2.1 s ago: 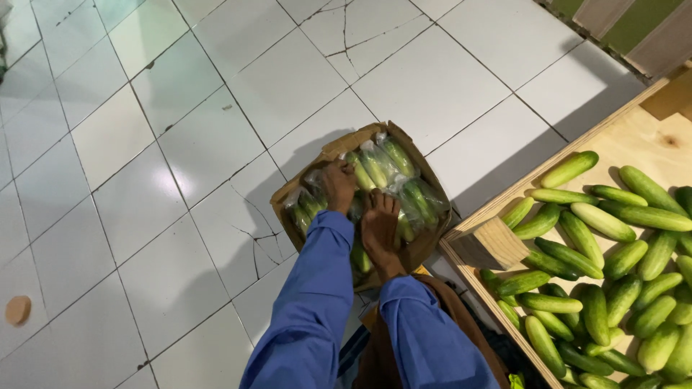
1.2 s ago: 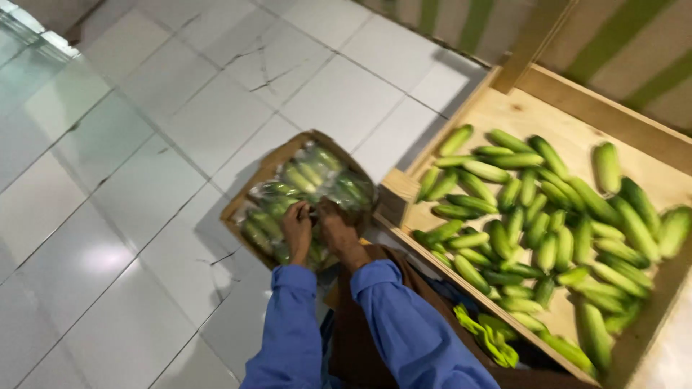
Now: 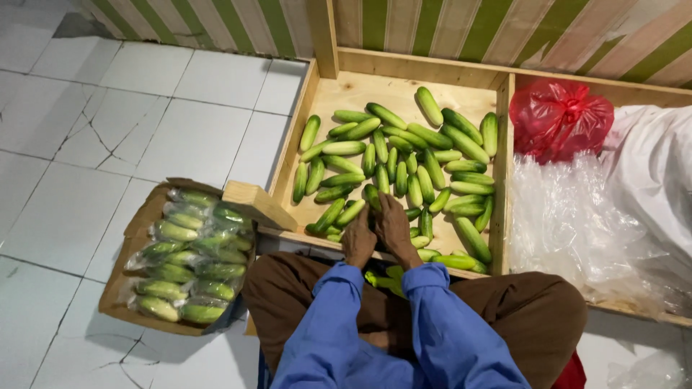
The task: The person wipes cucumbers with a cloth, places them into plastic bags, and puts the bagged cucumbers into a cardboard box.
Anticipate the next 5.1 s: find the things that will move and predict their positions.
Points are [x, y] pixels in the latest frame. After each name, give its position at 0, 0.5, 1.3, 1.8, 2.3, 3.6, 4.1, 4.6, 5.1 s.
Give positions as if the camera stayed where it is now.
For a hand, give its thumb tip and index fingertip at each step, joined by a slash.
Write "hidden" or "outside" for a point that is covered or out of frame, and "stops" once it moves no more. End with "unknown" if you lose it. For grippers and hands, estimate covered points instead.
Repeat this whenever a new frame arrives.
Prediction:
dark green cucumber: [372, 197] [372, 197] [372, 197] [381, 219] [388, 225] [420, 230] [414, 237] [419, 236] [415, 239]
neon yellow cloth: [385, 282] [385, 282] [385, 282] [389, 281] [393, 277] [398, 255] [392, 276] [392, 275] [391, 287]
left hand: [365, 228]/[367, 207] [372, 230]/[374, 205] [382, 213]/[367, 201] [386, 219]/[371, 198] [387, 218]/[394, 204] [412, 228]/[418, 217] [411, 232]/[423, 223] stops
right hand: [378, 216]/[378, 189] [379, 217]/[378, 194] [385, 226]/[386, 212] [398, 274]/[407, 264] [402, 294]/[403, 281] [426, 304]/[430, 294] [421, 310]/[413, 296] [424, 291]/[418, 271] [430, 299]/[423, 278]

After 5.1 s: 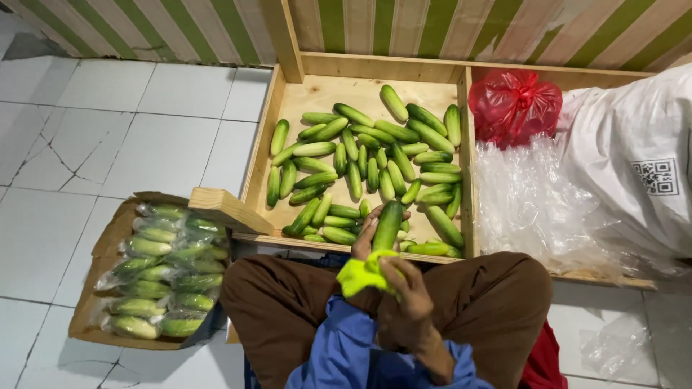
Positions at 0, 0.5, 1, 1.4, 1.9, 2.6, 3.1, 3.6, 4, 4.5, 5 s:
dark green cucumber: [387, 227] [384, 220] [387, 238] [400, 242] [391, 247] [405, 237] [387, 221] [463, 194] [467, 201] [469, 202] [433, 186]
neon yellow cloth: [365, 273] [366, 253] [388, 219] [405, 201] [386, 225] [425, 190] [403, 246] stops
small clear plastic bag: hidden hidden hidden hidden hidden hidden hidden hidden hidden [525, 195] [468, 170]
left hand: [375, 219]/[392, 208] [379, 222]/[381, 218] [379, 214]/[383, 210] [393, 224]/[398, 214] [397, 224]/[397, 214] [397, 219]/[407, 219] [380, 205]/[386, 205] [462, 179]/[462, 183] [469, 186]/[471, 193] [468, 188]/[474, 194] [426, 173]/[443, 170]
right hand: [400, 278]/[390, 258] [394, 261]/[389, 238] [404, 237]/[407, 218] [416, 221]/[418, 201] [404, 240]/[409, 219] [431, 208]/[428, 196] [404, 251]/[404, 236] [490, 227]/[485, 218] [492, 206]/[493, 203] [532, 186]/[537, 175] [486, 196]/[483, 179]

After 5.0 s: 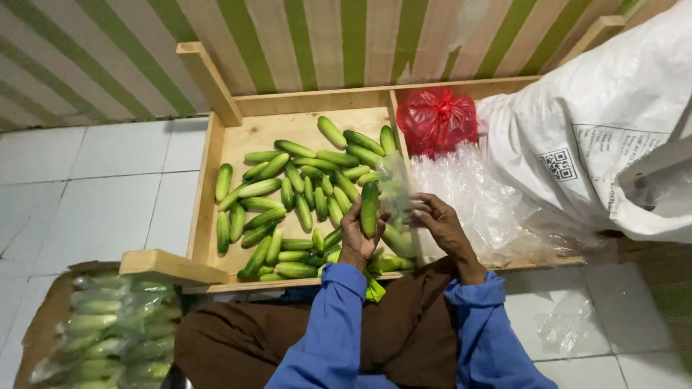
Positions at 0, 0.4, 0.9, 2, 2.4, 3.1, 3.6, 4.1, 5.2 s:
dark green cucumber: [370, 210] [335, 216] [331, 222] [350, 202] [349, 205] [345, 208] [340, 209] [326, 217] [309, 246]
small clear plastic bag: [396, 190] [350, 196] [324, 192] [314, 212] [308, 214] [314, 226] [322, 233] [319, 233] [314, 237]
left hand: [361, 199]/[376, 193] [326, 205]/[341, 195] [319, 214]/[316, 199] [322, 211]/[303, 199] [319, 216]/[303, 212] [302, 220]/[303, 216] [306, 217]/[306, 215] [313, 204]/[317, 207] [305, 226]/[299, 217]
right hand: [416, 211]/[411, 196] [383, 216]/[381, 203] [327, 219]/[328, 213] [326, 214]/[335, 197] [323, 221]/[332, 205] [321, 217]/[329, 204] [337, 204]/[343, 180] [321, 220]/[325, 197] [327, 221]/[322, 218]

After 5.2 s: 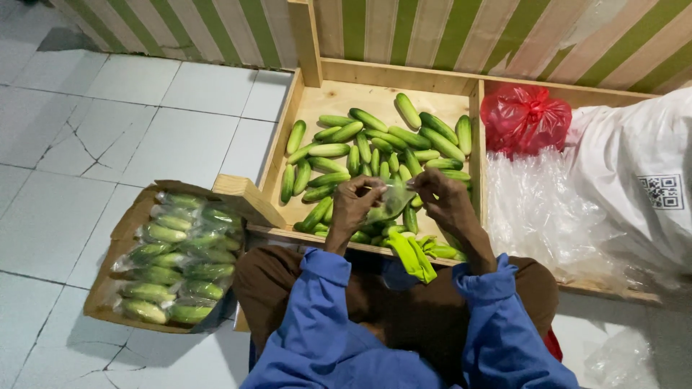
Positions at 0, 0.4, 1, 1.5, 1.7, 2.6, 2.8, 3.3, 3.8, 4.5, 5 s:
dark green cucumber: [387, 210] [386, 211] [389, 207] [387, 209] [391, 205] [392, 222] [394, 218] [406, 219] [405, 220] [388, 236] [391, 235]
small clear plastic bag: [394, 202] [395, 201] [394, 199] [393, 201] [389, 199] [392, 219] [395, 215] [407, 215] [407, 214] [390, 233] [393, 232]
left hand: [387, 190]/[382, 180] [383, 184]/[388, 178] [382, 184]/[385, 177] [385, 186]/[386, 185] [395, 188]/[385, 180] [400, 202]/[389, 189] [396, 205]/[394, 194] [401, 199]/[403, 196] [404, 197]/[410, 193] [402, 211]/[400, 200] [398, 219]/[400, 216]
right hand: [412, 190]/[409, 185] [412, 194]/[429, 161] [410, 180]/[409, 176] [409, 186]/[410, 179] [404, 184]/[407, 179] [399, 206]/[402, 196] [408, 199]/[413, 190] [409, 196]/[412, 192] [407, 201]/[412, 192] [401, 222]/[404, 207] [398, 220]/[401, 211]

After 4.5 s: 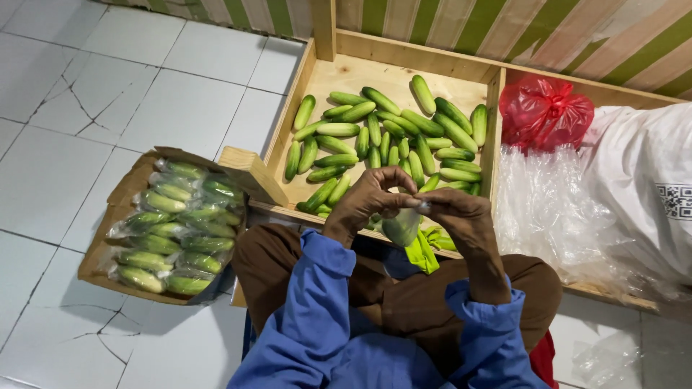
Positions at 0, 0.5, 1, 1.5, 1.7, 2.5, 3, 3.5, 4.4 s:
dark green cucumber: [401, 226] [403, 224] [406, 223] [383, 202] [379, 210] [364, 209] [368, 219] [363, 223] [358, 222]
small clear plastic bag: [403, 223] [405, 221] [409, 219] [384, 199] [379, 208] [364, 209] [366, 214] [359, 218] [352, 215]
left hand: [418, 201]/[416, 189] [411, 208]/[413, 205] [410, 200]/[411, 202] [359, 185]/[379, 204] [366, 208]/[390, 223] [375, 229]/[369, 228] [356, 210]/[359, 198] [353, 216]/[353, 208] [348, 212]/[347, 208]
right hand: [416, 212]/[421, 197] [413, 210]/[417, 201] [416, 205]/[416, 196] [399, 197]/[402, 189] [388, 223]/[388, 216] [380, 240]/[378, 235] [371, 209]/[369, 206] [359, 207]/[366, 201] [360, 228]/[350, 209]

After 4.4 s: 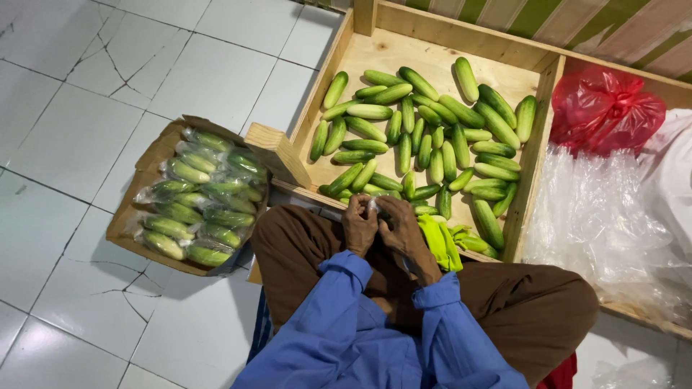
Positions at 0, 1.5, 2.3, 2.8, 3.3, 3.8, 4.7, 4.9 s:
small clear plastic bag: [375, 209] [375, 204] [378, 200] [390, 199] [389, 198] [382, 196] [378, 200] [377, 201]
left hand: [372, 204]/[371, 201] [374, 206]/[371, 197] [375, 196]/[377, 188] [386, 197]/[386, 186] [386, 190]/[387, 186] [377, 185]/[376, 185] [370, 174]/[374, 179] [379, 186]/[374, 179]
right hand: [382, 223]/[374, 202] [379, 201]/[380, 197] [380, 200]/[380, 193] [388, 198]/[388, 200] [387, 191]/[385, 190] [384, 194]/[385, 180] [386, 186]/[385, 186] [383, 184]/[384, 185]

